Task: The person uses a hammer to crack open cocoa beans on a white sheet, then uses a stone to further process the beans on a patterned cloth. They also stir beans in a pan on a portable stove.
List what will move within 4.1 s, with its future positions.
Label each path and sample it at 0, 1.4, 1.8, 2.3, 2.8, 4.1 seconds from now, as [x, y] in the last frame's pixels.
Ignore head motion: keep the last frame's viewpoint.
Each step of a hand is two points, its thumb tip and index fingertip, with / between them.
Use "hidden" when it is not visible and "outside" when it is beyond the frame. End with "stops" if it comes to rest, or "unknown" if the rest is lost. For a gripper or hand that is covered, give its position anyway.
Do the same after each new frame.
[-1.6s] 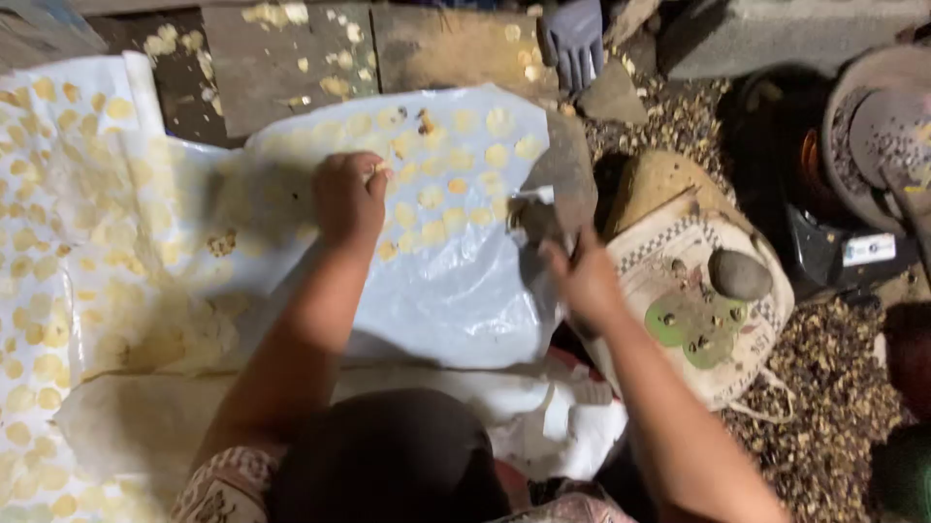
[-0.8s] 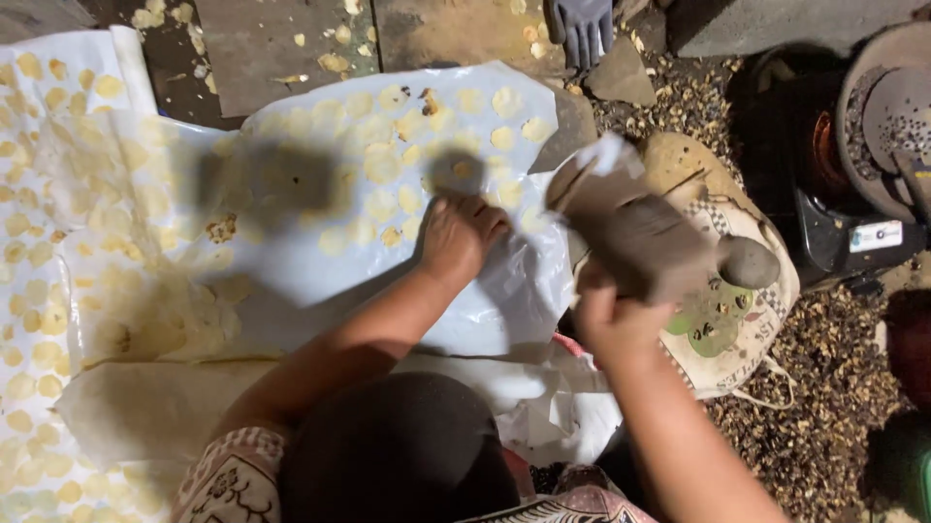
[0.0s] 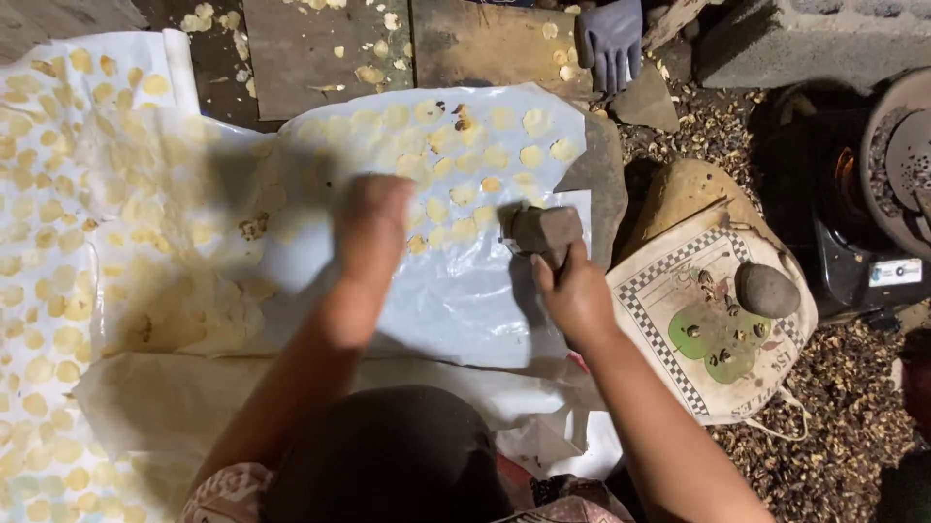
hammer with brown handle: [550, 240] [529, 218] [539, 193] [550, 194] stops
perforated metal skimmer: [915, 177] [915, 177] [915, 177] [915, 177] outside outside
white plastic sheet with flattened beans: [400, 240] [378, 218] [370, 228] [456, 176] stops
left hand: [408, 182]/[409, 183] [421, 202]/[379, 150] [445, 217]/[407, 158] [431, 217]/[411, 154] unknown
right hand: [534, 263]/[565, 262] [516, 244]/[547, 245] [517, 217]/[549, 216] [809, 291]/[821, 286] outside outside

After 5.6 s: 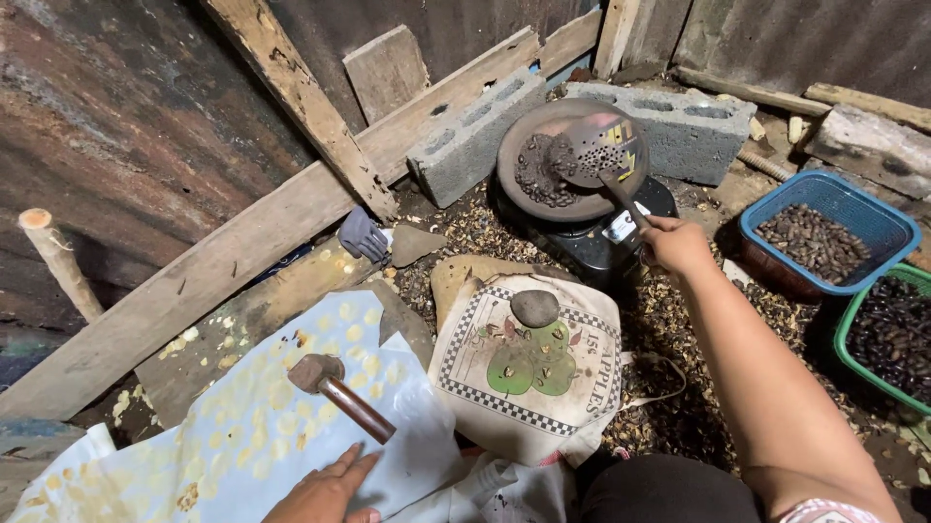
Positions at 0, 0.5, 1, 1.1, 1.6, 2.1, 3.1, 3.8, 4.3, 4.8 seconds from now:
round grey stone: [534, 308] [534, 308] [534, 308] [534, 308] [534, 308] [534, 308] [534, 308] [533, 319] [517, 329] [492, 340]
perforated metal skimmer: [602, 171] [575, 177] [587, 173] [578, 181] [580, 180] [581, 184] [546, 177] [496, 207] stops
handful of roasted beans: hidden hidden hidden hidden hidden hidden [466, 293] [453, 331] [427, 332] [435, 349]
left hand: [380, 513]/[378, 454] [378, 514]/[377, 457] [380, 522]/[377, 461] [382, 522]/[378, 461] [380, 520]/[380, 461] [410, 491]/[419, 447] [477, 280]/[483, 288] [494, 355]/[487, 346] [470, 349]/[472, 338] [480, 358]/[475, 345]
right hand: [646, 232]/[640, 223] [636, 242]/[631, 233] [638, 239]/[642, 236] [638, 241]/[641, 237] [636, 244]/[640, 242] [637, 246]/[643, 240] [629, 253]/[639, 239] [527, 328]/[528, 302] [509, 340]/[514, 313] [490, 353]/[488, 322]

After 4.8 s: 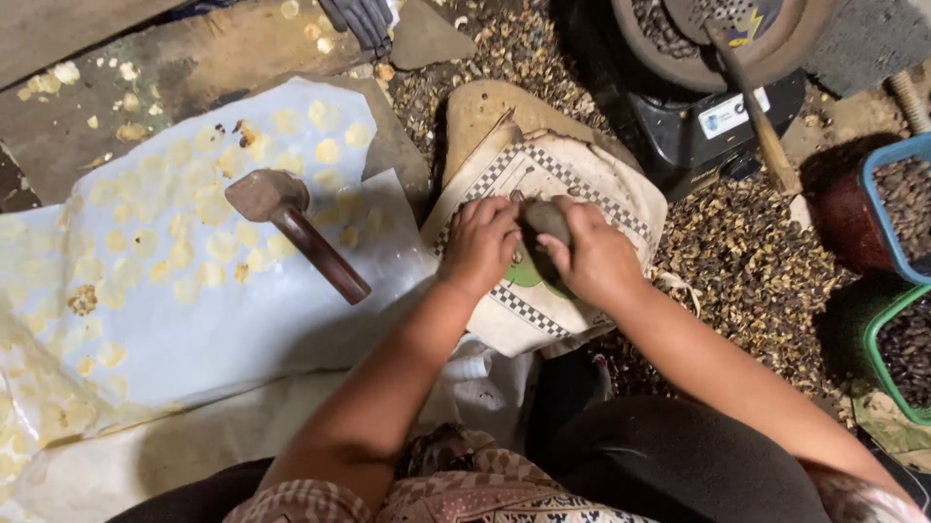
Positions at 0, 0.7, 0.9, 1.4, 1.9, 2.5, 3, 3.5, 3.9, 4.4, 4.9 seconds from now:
round grey stone: [545, 222] [544, 230] [526, 224] [540, 228] [543, 202] [514, 212] [534, 207] [580, 216] stops
handful of roasted beans: [518, 240] [518, 242] [515, 253] [517, 242] [506, 223] [495, 225] [507, 215] [565, 262] stops
left hand: [520, 236]/[522, 220] [521, 230]/[516, 217] [511, 227]/[511, 205] [511, 228]/[507, 218] [499, 228]/[502, 215] [498, 224]/[495, 209] [505, 225]/[502, 204] [559, 207]/[557, 178] [537, 349]/[537, 347] [499, 363]/[499, 362] [540, 381]/[539, 382]
right hand: [546, 241]/[556, 202] [543, 251]/[549, 215] [532, 239]/[538, 200] [541, 246]/[550, 213] [540, 218]/[553, 188] [520, 231]/[525, 192] [538, 226]/[548, 192] [594, 171]/[580, 167] [676, 135]/[686, 109] [683, 290]/[676, 283] [658, 290]/[654, 281]

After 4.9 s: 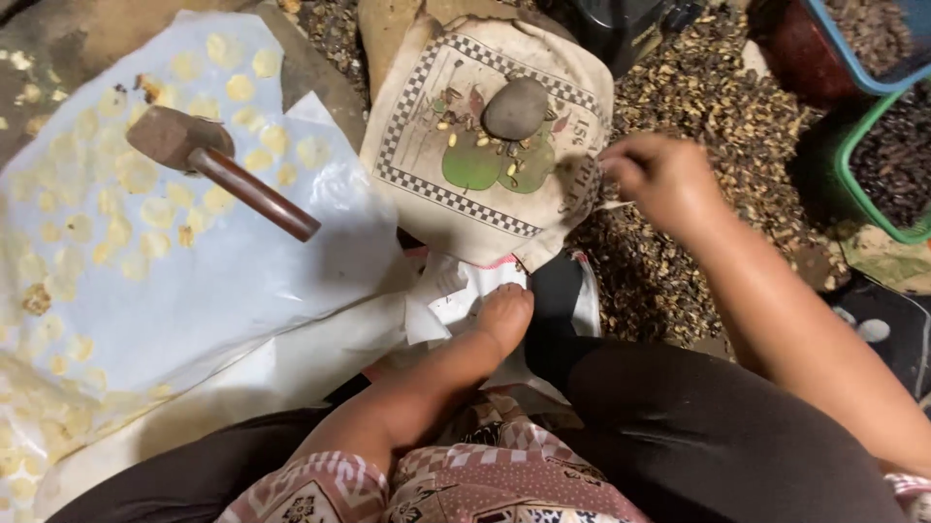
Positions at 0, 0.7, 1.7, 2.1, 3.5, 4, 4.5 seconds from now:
hammer with brown handle: [214, 166] [214, 166] [214, 166] [214, 166] [74, 280] [59, 305] [91, 300]
handful of roasted beans: [483, 142] [488, 134] [405, 205] [108, 165] [13, 384] hidden hidden
left hand: [521, 304]/[520, 305] [481, 183]/[476, 166] [440, 168]/[453, 164] [139, 106]/[150, 66] [114, 310]/[108, 297] [139, 321]/[131, 313] [92, 360]/[95, 345]
right hand: [604, 170]/[599, 162] [489, 172]/[499, 151] [453, 162]/[437, 125] [344, 75]/[337, 59] [142, 271]/[156, 237] [121, 296]/[140, 258] [156, 293]/[161, 257]

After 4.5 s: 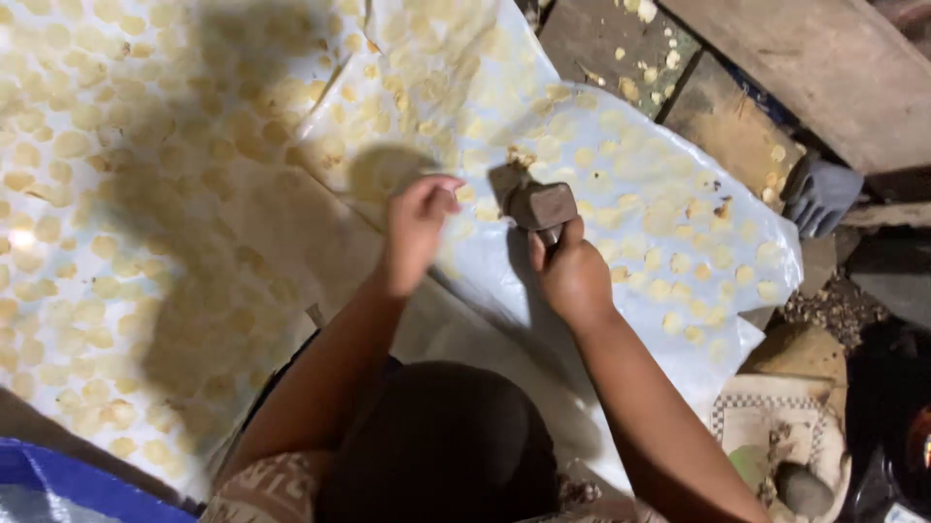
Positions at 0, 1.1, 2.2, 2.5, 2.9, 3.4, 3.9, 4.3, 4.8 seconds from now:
hammer with brown handle: [545, 216] [731, 431] [815, 469] [671, 364] [669, 371] [660, 372] [656, 359] [650, 363] [612, 386]
white plastic sheet with flattened beans: [560, 218] [560, 218] [560, 218] [560, 218] [560, 218] [560, 218] [582, 264] [579, 261] [537, 269]
left hand: [444, 188]/[458, 185] [628, 349]/[633, 348] [635, 348]/[637, 349] [587, 294]/[609, 287] [597, 326]/[606, 320] [601, 307]/[609, 302] [592, 273]/[597, 234] [599, 273]/[601, 232] [563, 150]/[559, 148]
right hand: [534, 243]/[566, 237] [703, 437]/[717, 450] [770, 438]/[744, 404] [647, 383]/[672, 392] [646, 387]/[664, 399] [653, 389]/[665, 388] [632, 371]/[663, 386] [631, 382]/[648, 400] [597, 415]/[629, 399]

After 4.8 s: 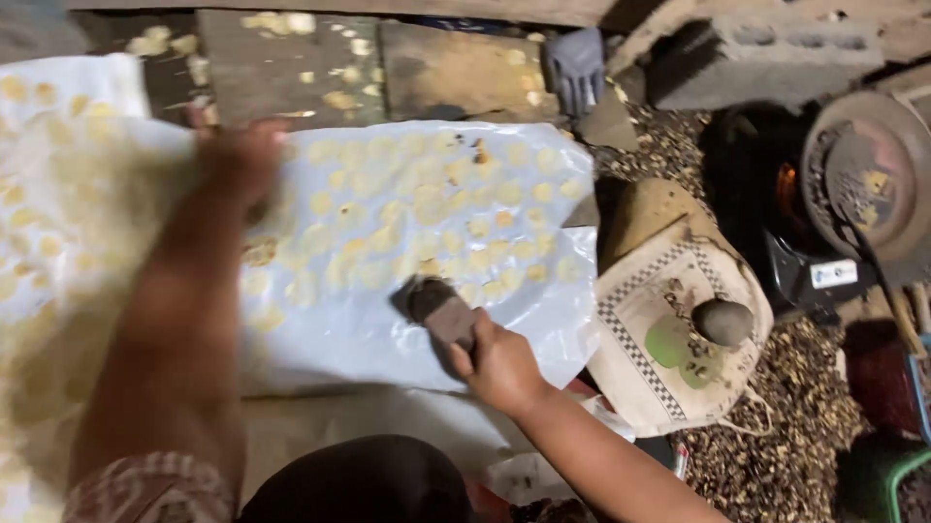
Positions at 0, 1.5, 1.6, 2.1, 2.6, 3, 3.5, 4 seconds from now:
hammer with brown handle: [448, 320] [580, 323] stops
perforated metal skimmer: [858, 218] [920, 299] outside outside outside outside outside outside
white plastic sheet with flattened beans: [356, 254] [572, 278] stops
left hand: [276, 138]/[278, 137] [321, 210]/[317, 175] [433, 274]/[444, 250] [531, 416]/[547, 358] [516, 390]/[528, 370] [524, 400]/[530, 377] [512, 402]/[519, 370] [497, 389]/[508, 366]
right hand: [458, 350]/[478, 314] [842, 334]/[834, 334] [859, 331]/[854, 318] [866, 336]/[855, 320] [885, 354]/[920, 324] [869, 369]/[883, 360] [826, 328]/[831, 327] [846, 337]/[850, 339]

